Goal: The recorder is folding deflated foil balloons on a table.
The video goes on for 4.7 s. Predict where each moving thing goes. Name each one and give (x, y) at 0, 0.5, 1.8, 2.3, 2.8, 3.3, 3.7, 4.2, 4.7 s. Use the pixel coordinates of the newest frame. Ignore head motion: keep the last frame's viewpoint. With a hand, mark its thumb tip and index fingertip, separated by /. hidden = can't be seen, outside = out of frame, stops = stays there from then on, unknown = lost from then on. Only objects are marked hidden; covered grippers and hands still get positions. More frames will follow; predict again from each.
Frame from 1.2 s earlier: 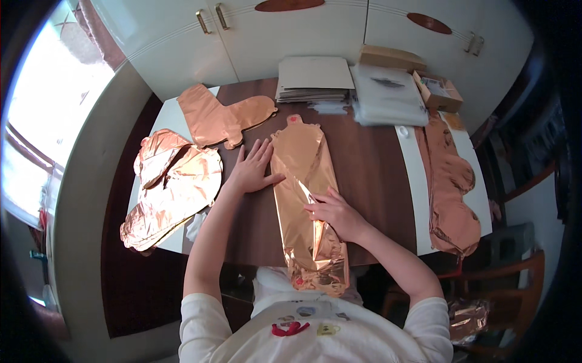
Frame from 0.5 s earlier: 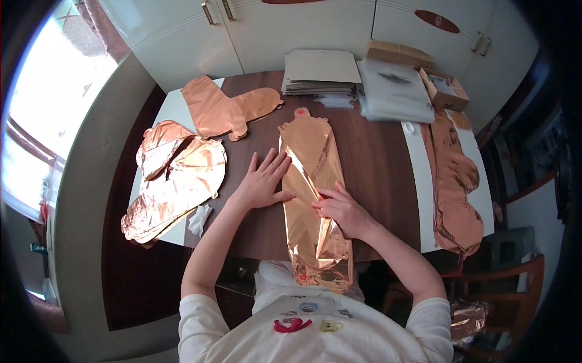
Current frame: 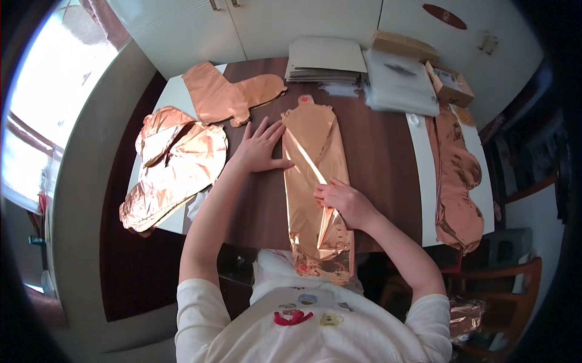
left hand: (292, 167)/(282, 124) (294, 219)/(292, 168) (301, 222)/(299, 169) unknown
right hand: (327, 206)/(324, 204) (328, 208)/(324, 200) (331, 208)/(328, 201) (330, 208)/(326, 200) (330, 208)/(322, 198) (330, 207)/(325, 200) (330, 208)/(326, 201) (327, 208)/(328, 202) (331, 135)/(334, 119)

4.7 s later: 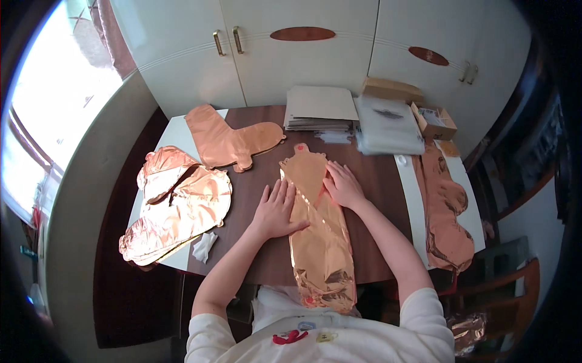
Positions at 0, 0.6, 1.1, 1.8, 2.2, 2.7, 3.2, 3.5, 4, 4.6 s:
left hand: (307, 223)/(290, 183) (307, 223)/(292, 183) (306, 221)/(292, 182) (304, 221)/(290, 181) (296, 209)/(275, 169) (293, 244)/(284, 192) (306, 233)/(292, 191) (309, 226)/(296, 186) (311, 226)/(311, 194) unknown
right hand: (325, 179)/(327, 164) (318, 168)/(319, 156) (315, 168)/(314, 154) (322, 241)/(312, 227) (323, 241)/(312, 226) (322, 243)/(310, 225) (322, 241)/(312, 225) (325, 221)/(319, 208) (327, 208)/(321, 195) (326, 198)/(320, 184)

